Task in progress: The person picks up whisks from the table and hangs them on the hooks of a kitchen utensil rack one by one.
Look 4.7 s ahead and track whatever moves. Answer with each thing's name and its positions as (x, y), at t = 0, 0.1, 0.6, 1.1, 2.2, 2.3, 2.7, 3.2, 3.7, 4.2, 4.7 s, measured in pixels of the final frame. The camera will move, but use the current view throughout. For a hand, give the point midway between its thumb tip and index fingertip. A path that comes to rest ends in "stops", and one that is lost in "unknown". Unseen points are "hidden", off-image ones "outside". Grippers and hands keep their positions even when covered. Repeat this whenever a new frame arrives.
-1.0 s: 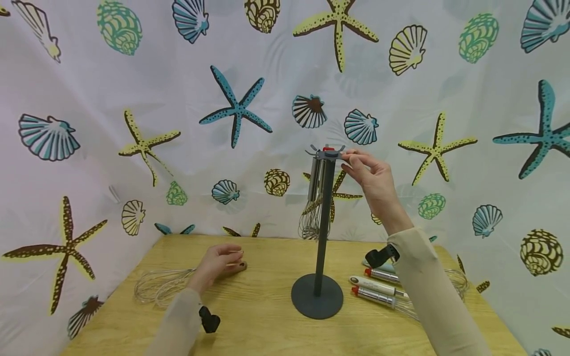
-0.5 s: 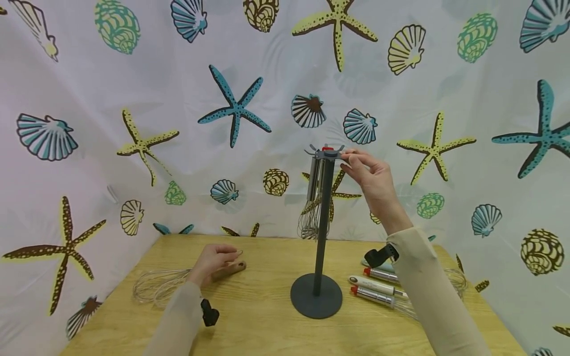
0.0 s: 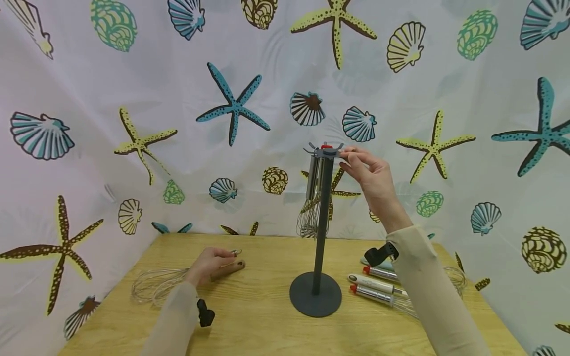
wooden-handled whisk: (201, 280) (201, 281) (205, 282) (209, 283) (220, 281) (221, 280) (231, 272) (242, 260) (248, 250) (251, 245) (257, 238)
left hand: (225, 249) (224, 251) (226, 257) (228, 263) (235, 263) (237, 260) (245, 251) (251, 238) (252, 226) (254, 218) (256, 211)

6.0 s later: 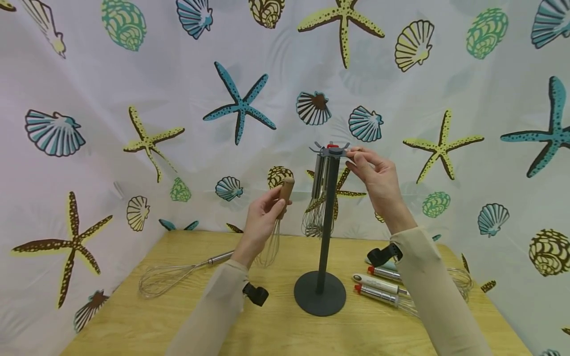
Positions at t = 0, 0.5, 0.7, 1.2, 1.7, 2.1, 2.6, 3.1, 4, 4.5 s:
wooden-handled whisk: (278, 220) (281, 214) (281, 213) (284, 212) (286, 210) (289, 207) (292, 204) (295, 199) (298, 192) (295, 201)
left hand: (271, 191) (274, 187) (274, 186) (275, 184) (277, 180) (280, 179) (282, 175) (281, 169) (285, 161) (286, 167)

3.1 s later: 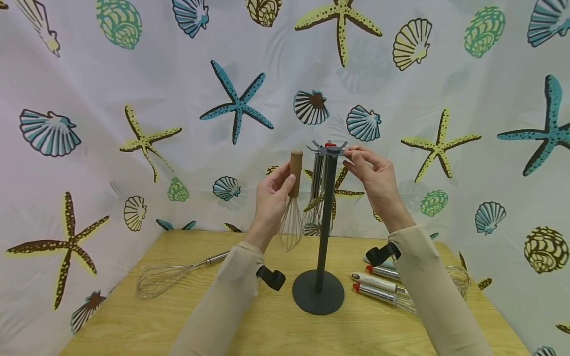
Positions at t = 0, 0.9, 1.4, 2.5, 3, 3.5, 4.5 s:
wooden-handled whisk: (293, 199) (296, 191) (289, 202) (311, 191) (309, 190) (305, 193) (303, 193)
left hand: (279, 169) (283, 160) (283, 167) (295, 162) (294, 165) (290, 171) (285, 177)

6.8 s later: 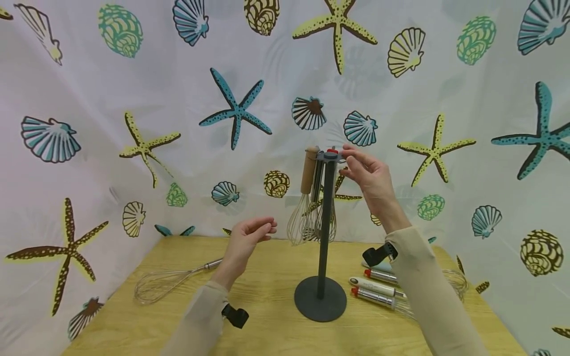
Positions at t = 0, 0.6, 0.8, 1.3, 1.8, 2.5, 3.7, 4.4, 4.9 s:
steel whisk with loop-ended handle: (190, 273) (190, 273) (190, 273) (190, 273) (190, 273) (190, 273) (193, 274) (197, 282) (197, 283)
left hand: (260, 217) (251, 223) (248, 224) (240, 230) (231, 237) (219, 241) (215, 249) (220, 262) (221, 264)

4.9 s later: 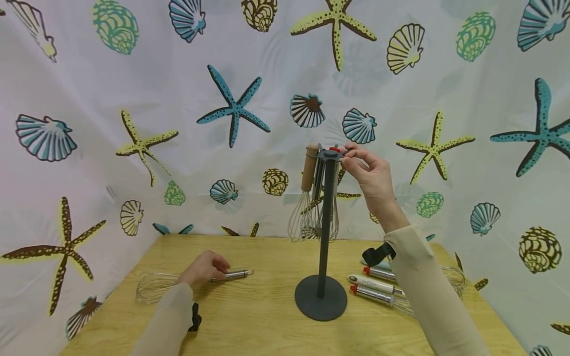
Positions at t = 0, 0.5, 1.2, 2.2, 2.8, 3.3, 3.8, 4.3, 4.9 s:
steel whisk with loop-ended handle: (196, 282) (198, 285) (200, 280) (209, 270) (217, 266) (230, 255) (243, 244) (250, 238) (257, 235)
left hand: (219, 262) (222, 266) (225, 260) (232, 244) (237, 238) (241, 228) (246, 216) (248, 211) (256, 208)

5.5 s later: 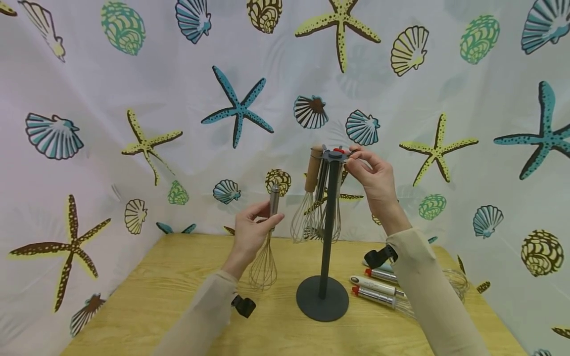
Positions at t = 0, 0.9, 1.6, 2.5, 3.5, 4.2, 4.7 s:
steel whisk with loop-ended handle: (269, 233) (280, 225) (290, 218) (299, 213) (309, 213) stops
left hand: (267, 204) (277, 194) (285, 188) (297, 185) (297, 190) stops

